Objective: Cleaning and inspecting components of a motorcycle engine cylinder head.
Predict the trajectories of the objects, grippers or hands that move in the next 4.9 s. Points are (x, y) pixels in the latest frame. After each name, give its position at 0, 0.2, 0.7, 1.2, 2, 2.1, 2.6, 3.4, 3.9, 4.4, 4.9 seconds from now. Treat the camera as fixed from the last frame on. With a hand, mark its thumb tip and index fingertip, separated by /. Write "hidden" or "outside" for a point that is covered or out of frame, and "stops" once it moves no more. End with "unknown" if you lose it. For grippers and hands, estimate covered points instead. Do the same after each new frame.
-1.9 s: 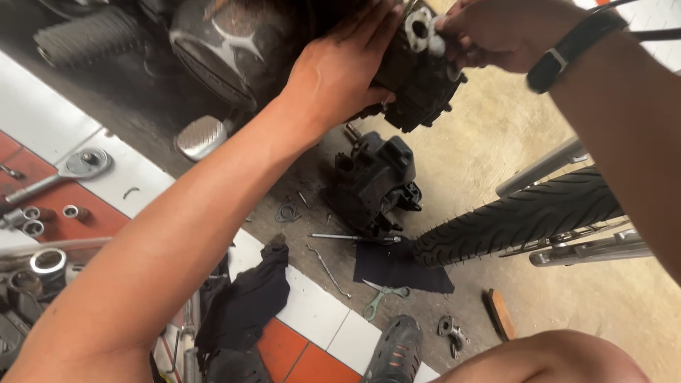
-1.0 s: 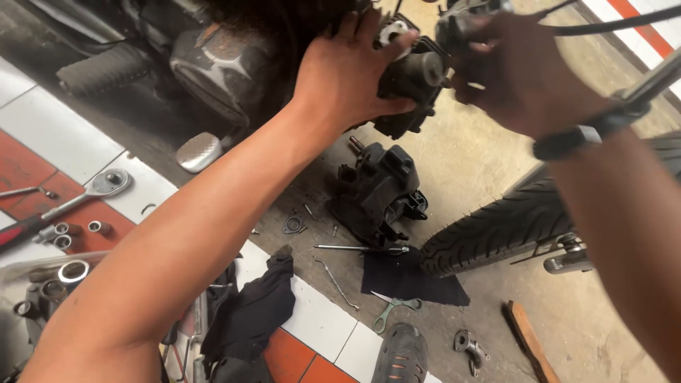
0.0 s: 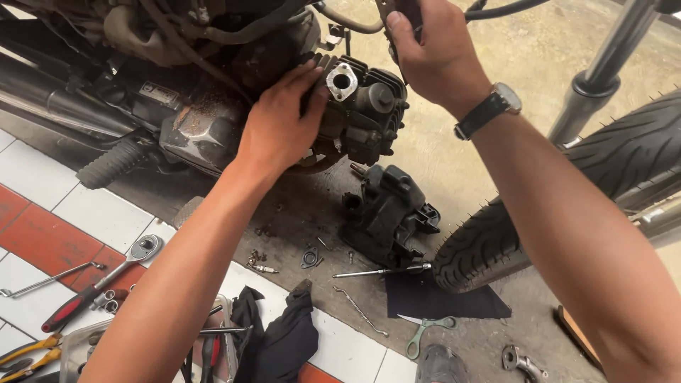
flat metal scraper blade: (385, 15) (391, 11) hidden hidden hidden (351, 74) (356, 76) (357, 77) (358, 78) (356, 77) (354, 84)
left hand: (325, 94)/(318, 70) (313, 98)/(317, 65) (301, 74)/(302, 35) (334, 69)/(340, 57) (343, 68)/(327, 47) (345, 70)/(327, 46) (348, 69)/(320, 37) (350, 72)/(331, 55) (353, 76)/(336, 61) stops
right hand: (395, 14)/(398, 12) (399, 20)/(403, 11) (356, 62)/(351, 54) (363, 70)/(361, 68) (356, 67)/(357, 68) (356, 71)/(359, 68) (361, 74)/(364, 70) (369, 77)/(367, 72) (365, 80)/(366, 76) stops

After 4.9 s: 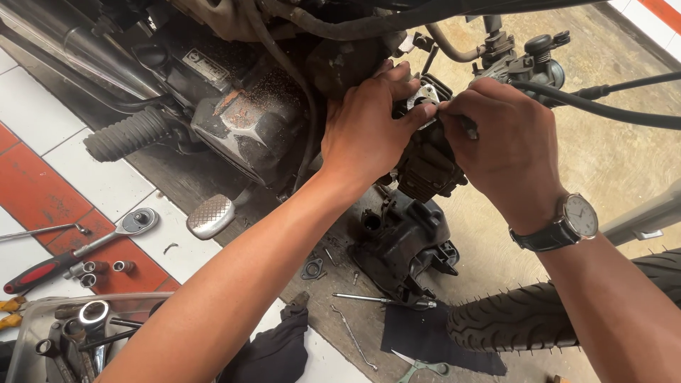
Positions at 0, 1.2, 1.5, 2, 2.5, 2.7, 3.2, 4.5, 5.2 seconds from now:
left hand: (431, 108)/(416, 84) (430, 107)/(413, 82) (430, 105)/(413, 83) (429, 104)/(416, 86) (433, 109)/(413, 82) (429, 105)/(409, 78) (428, 106)/(410, 85) (424, 104)/(403, 77) (425, 114)/(409, 87)
right hand: (447, 113)/(450, 116) (450, 123)/(441, 114) (449, 115)/(444, 111) (444, 111)/(440, 105) (451, 122)/(445, 111) (451, 121)/(446, 112) (449, 116)/(439, 110) (448, 106)/(445, 103) (452, 116)/(451, 111)

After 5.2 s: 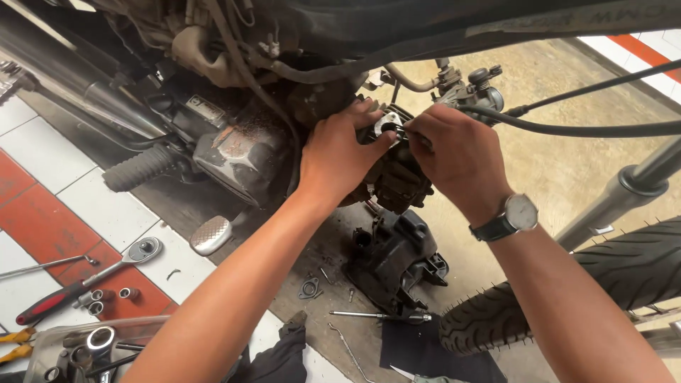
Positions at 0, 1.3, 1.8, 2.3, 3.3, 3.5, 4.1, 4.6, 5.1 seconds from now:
left hand: (393, 135)/(379, 114) (383, 120)/(377, 113) (383, 119)/(374, 119) (385, 122)/(378, 127) (396, 122)/(381, 121) (379, 140)/(376, 116) (373, 136)/(373, 130) (383, 139)/(380, 128) (372, 134)/(369, 133)
right hand: (416, 135)/(415, 131) (402, 144)/(397, 127) (411, 145)/(401, 136) (413, 136)/(400, 130) (415, 140)/(407, 131) (415, 137)/(406, 127) (420, 152)/(420, 144) (428, 139)/(420, 129) (424, 136)/(410, 122)

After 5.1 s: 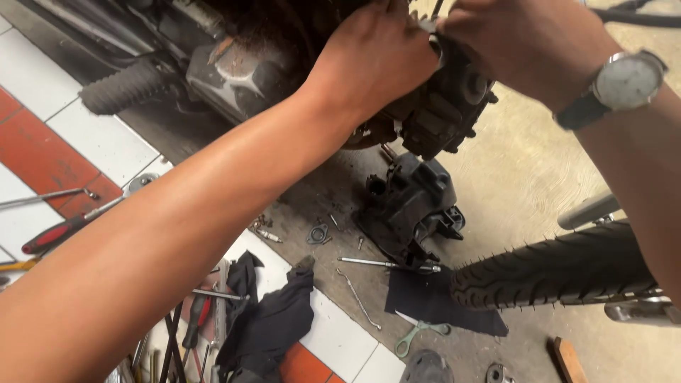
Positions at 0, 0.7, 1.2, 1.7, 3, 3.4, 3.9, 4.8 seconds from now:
flat metal scraper blade: (432, 27) (449, 50) (448, 53) hidden (443, 45) (445, 47) (446, 44) (441, 33)
left hand: (395, 49)/(390, 48) (399, 45)/(395, 40) (399, 46)/(395, 48) (398, 23)/(391, 32) (399, 40)/(402, 31) (398, 39)/(403, 30) (392, 39)/(402, 29) (400, 34)/(423, 6)
right hand: (459, 51)/(443, 32) (473, 65)/(468, 48) (467, 68)/(462, 58) (472, 46)/(465, 40) (467, 56)/(462, 51) (463, 59)/(457, 48) (464, 52)/(466, 49) (466, 42)/(464, 49)

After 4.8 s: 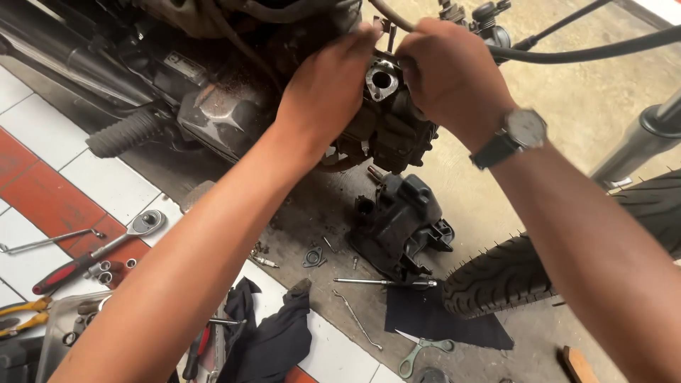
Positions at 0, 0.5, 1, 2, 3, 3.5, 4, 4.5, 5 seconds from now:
flat metal scraper blade: (388, 57) (407, 16) (402, 38) (394, 74) hidden hidden hidden (374, 72) (388, 77)
left hand: (353, 63)/(368, 39) (374, 97)/(365, 58) (397, 111)/(370, 39) (403, 81)/(371, 33) (400, 88)/(376, 24) (401, 89)/(377, 26) (394, 90)/(362, 20) (385, 94)/(361, 14) (361, 102)/(367, 79)
right hand: (410, 62)/(411, 68) (431, 22)/(431, 32) (433, 31)/(429, 32) (469, 75)/(436, 62) unknown

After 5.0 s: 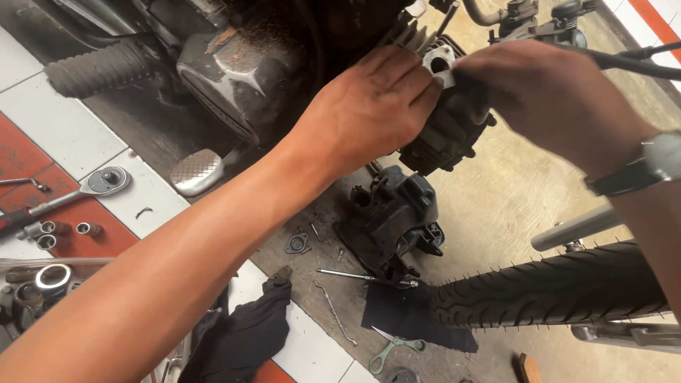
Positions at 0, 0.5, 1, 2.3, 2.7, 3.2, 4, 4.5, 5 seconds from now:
flat metal scraper blade: (446, 77) (444, 69) (450, 67) (451, 54) (423, 183) (397, 303) (392, 292) (429, 252) (484, 69)
left hand: (415, 99)/(432, 75) (410, 95)/(404, 81) (409, 95)/(405, 77) (404, 78)/(412, 56) (420, 113)/(434, 66) (427, 136)/(432, 81) (446, 154)/(409, 111) (401, 127)/(425, 89) (385, 108)/(406, 55)
right hand: (484, 87)/(465, 61) (485, 80)/(463, 57) (486, 77)/(467, 60) (490, 74)/(476, 59) (511, 189)/(510, 170) (416, 324)/(409, 311) (410, 310)/(404, 304) (443, 277)/(424, 277) (493, 77)/(484, 90)

